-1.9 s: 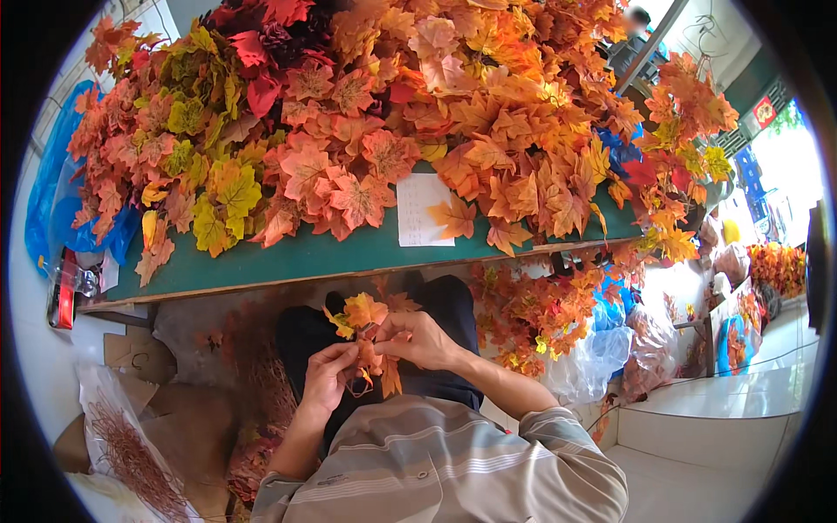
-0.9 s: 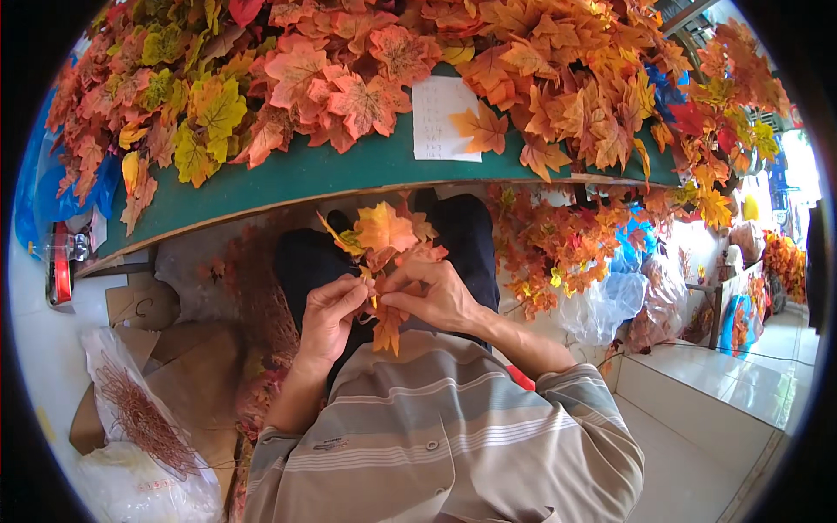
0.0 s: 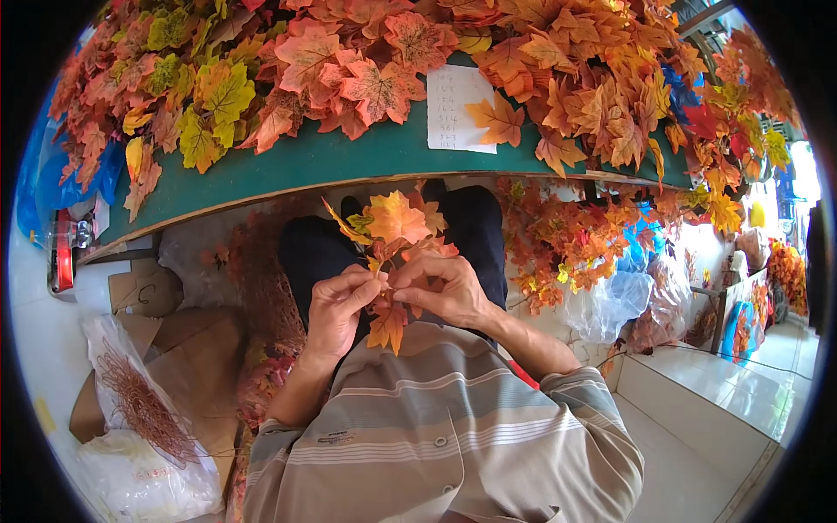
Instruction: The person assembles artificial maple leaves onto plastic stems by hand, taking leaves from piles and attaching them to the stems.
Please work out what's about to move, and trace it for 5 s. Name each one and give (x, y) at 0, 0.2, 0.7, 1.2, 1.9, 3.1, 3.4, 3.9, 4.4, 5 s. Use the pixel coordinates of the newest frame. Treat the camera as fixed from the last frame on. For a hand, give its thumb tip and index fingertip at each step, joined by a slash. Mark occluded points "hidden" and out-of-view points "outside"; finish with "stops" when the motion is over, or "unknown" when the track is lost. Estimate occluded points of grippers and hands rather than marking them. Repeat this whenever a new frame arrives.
left hand: (372, 285)/(381, 278) (376, 288)/(383, 278) (376, 288)/(383, 278) (377, 287)/(384, 277) (381, 279)/(395, 278) (387, 273)/(395, 266) (397, 287)/(395, 270) (397, 288)/(392, 285) (383, 285)/(393, 284) (381, 281)/(400, 284)
right hand: (400, 293)/(402, 288) (401, 293)/(402, 287) (400, 295)/(402, 290) (400, 292)/(401, 288) (397, 285)/(397, 282) (401, 277)/(400, 275) (405, 272)/(403, 270) (408, 273)/(407, 272) (412, 265)/(409, 266) (402, 258)/(404, 248)

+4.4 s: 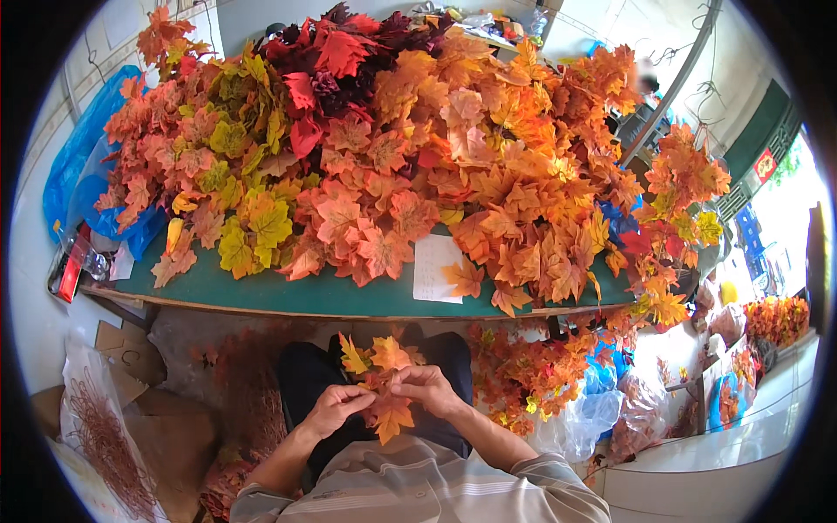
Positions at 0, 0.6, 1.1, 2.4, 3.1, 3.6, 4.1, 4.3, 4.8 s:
plastic stem with orange maple leaves: (382, 367) (374, 361) (364, 378) (373, 372) (370, 366) (366, 361) (368, 361) (366, 365) (361, 362)
left hand: (371, 397)/(378, 398) (371, 391)/(385, 395) (357, 389)/(369, 387) (355, 386)/(368, 382) (353, 378)/(366, 373) (347, 375)/(358, 370) stops
right hand: (395, 384)/(393, 384) (388, 375)/(391, 368) (399, 377)/(392, 364) (502, 490)/(385, 513) (451, 326)/(440, 314) (461, 316)/(452, 308) (473, 317)/(465, 311) (469, 316)/(462, 310) (446, 229)/(444, 237)

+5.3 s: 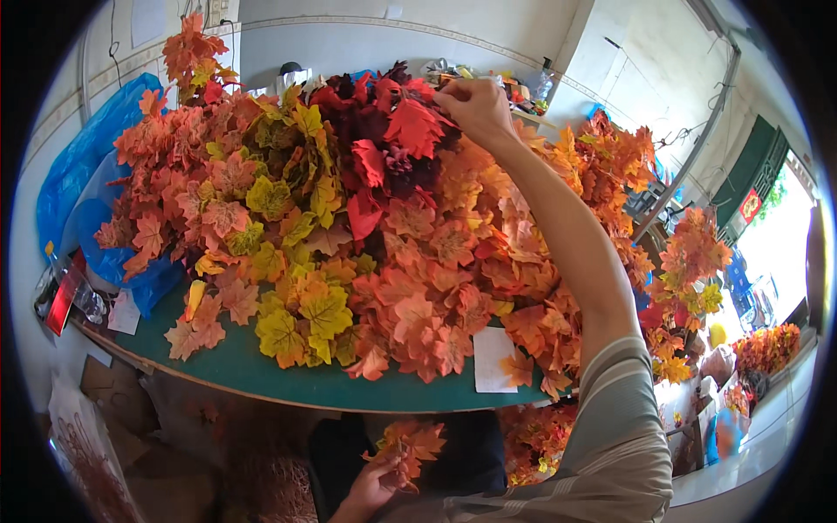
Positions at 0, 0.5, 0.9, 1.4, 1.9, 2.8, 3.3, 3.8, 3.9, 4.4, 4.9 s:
plastic stem with orange maple leaves: (408, 448) (395, 443) (395, 444) (395, 444) (396, 443) (406, 447) (419, 444) stops
red and burgundy maple leaf sprig: (421, 94) (401, 89) (400, 87) (402, 87) (411, 88) (528, 118) (524, 447) (485, 479) (482, 479) (481, 488) (474, 496)
left hand: (392, 457)/(403, 453) (378, 452)/(387, 447) (381, 458)/(391, 453) (383, 462)/(392, 460) (389, 461)/(397, 466) (391, 465)/(400, 463) (402, 465)/(413, 458) (420, 464)/(425, 459) (424, 465)/(427, 459) (429, 462)/(431, 458) (435, 469)/(434, 464)
right hand: (438, 95)/(446, 96) (406, 93)/(412, 94) (404, 88)/(414, 88) (411, 89)/(418, 91) (414, 90)/(426, 88) (516, 77)/(514, 84) (511, 419)/(511, 417) (472, 456)/(474, 453) (470, 457)/(472, 453) (468, 465)/(469, 460) (458, 476)/(456, 474)

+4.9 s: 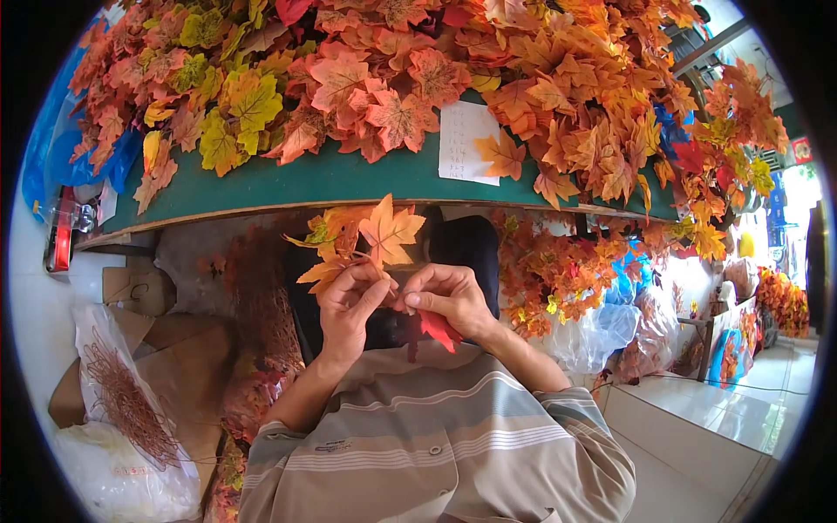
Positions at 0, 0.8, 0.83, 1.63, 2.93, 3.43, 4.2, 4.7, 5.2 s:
plastic stem with orange maple leaves: (362, 245) (358, 247) (358, 247) (363, 244) (382, 262) (388, 251) (379, 253) (350, 258) (342, 255)
red and burgundy maple leaf sprig: (430, 328) (420, 334) (419, 335) (422, 329) (424, 301) (405, 280) (362, 278) (356, 265) (308, 251)
left hand: (381, 283)/(382, 277) (383, 289)/(382, 281) (383, 288)/(382, 281) (386, 288)/(383, 283) (393, 285)/(394, 274) (393, 286)/(390, 272) (369, 284)/(369, 275) (361, 283)/(362, 277) (328, 265)/(333, 264)
right hand: (410, 296)/(409, 293) (402, 304)/(402, 298) (402, 304)/(402, 298) (399, 295)/(397, 290) (402, 268)/(405, 271) (435, 263)/(416, 254) (388, 292)/(390, 297) (385, 281)/(385, 276) (239, 115)/(239, 104)

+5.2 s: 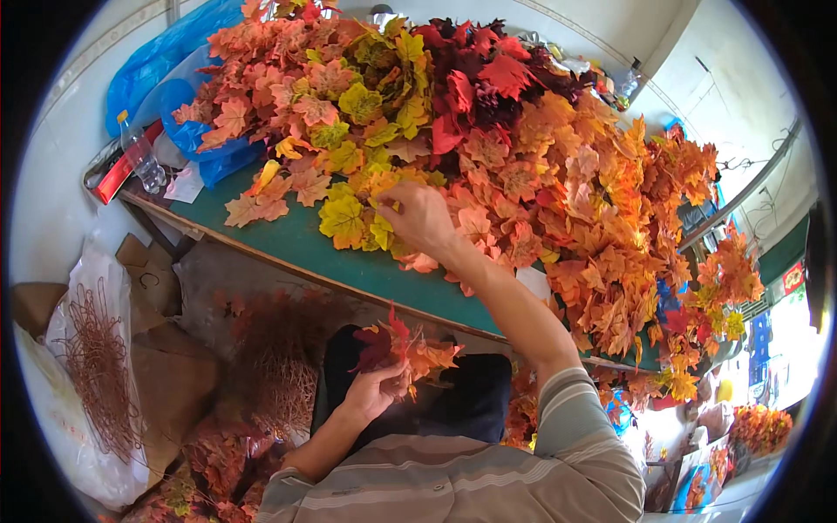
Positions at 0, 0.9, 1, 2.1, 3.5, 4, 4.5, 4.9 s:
plastic stem with orange maple leaves: (413, 356) (413, 351) (414, 352) (431, 356) (438, 360) (437, 363) (438, 366) (449, 367)
red and burgundy maple leaf sprig: (385, 343) (378, 339) (378, 339) (396, 367) (403, 376) (397, 378) (412, 378) (456, 352)
yellow-green maple leaf sprig: (381, 205) (367, 161) (369, 160) (449, 422) (445, 427) (441, 427) (438, 425) (461, 397)
left hand: (400, 360)/(403, 360) (391, 357)/(399, 357) (391, 357)/(399, 357) (410, 381)/(416, 375) (417, 390)/(416, 385) (412, 392)/(415, 386) (415, 392)/(419, 383) (431, 398)/(440, 402)
right hand: (384, 210)/(384, 200) (393, 169)/(397, 171) (397, 169)/(401, 170) (443, 398)/(442, 392) (438, 401)/(441, 395) (436, 403)/(439, 396) (439, 396)/(442, 393) (458, 370)/(454, 369)

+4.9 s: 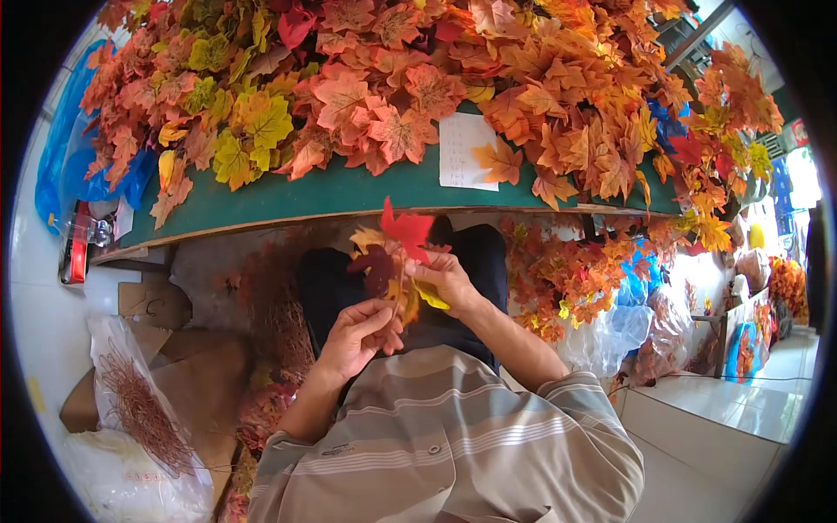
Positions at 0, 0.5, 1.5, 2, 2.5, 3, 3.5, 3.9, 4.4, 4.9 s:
plastic stem with orange maple leaves: (392, 265) (411, 257) (388, 268) (386, 265) (389, 264) (388, 265) (389, 268) (380, 260) (391, 255) (392, 256)
red and burgundy maple leaf sprig: (395, 246) (420, 223) (381, 243) (385, 241) (392, 239) (385, 238) (387, 242) (385, 234) (398, 237) (408, 237)
yellow-green maple leaf sprig: (422, 295) (430, 286) (404, 286) (400, 271) (400, 272) (395, 271) (395, 274) (379, 258) (385, 260) (387, 260)
salmon-pink maple leaf sprig: hidden hidden (342, 96) (342, 96) (344, 94) (363, 7) outside (448, 290) (406, 324) (415, 322)
left hand: (381, 309)/(395, 309) (386, 309)/(408, 308) (390, 300)/(402, 302) (382, 292)/(388, 295) (380, 292)/(389, 293) (381, 289)/(390, 291) (380, 292)/(389, 294) (371, 279)/(381, 279) (390, 281)/(399, 281) (390, 276)/(396, 277)
right hand: (407, 265)/(403, 265) (424, 256)/(418, 259) (399, 256)/(396, 259) (436, 210)/(435, 196) (393, 99)/(392, 91) (396, 40)/(395, 38) (419, 11)/(427, 10) (471, 273)/(464, 270) (400, 294)/(402, 282) (413, 299)/(410, 287)

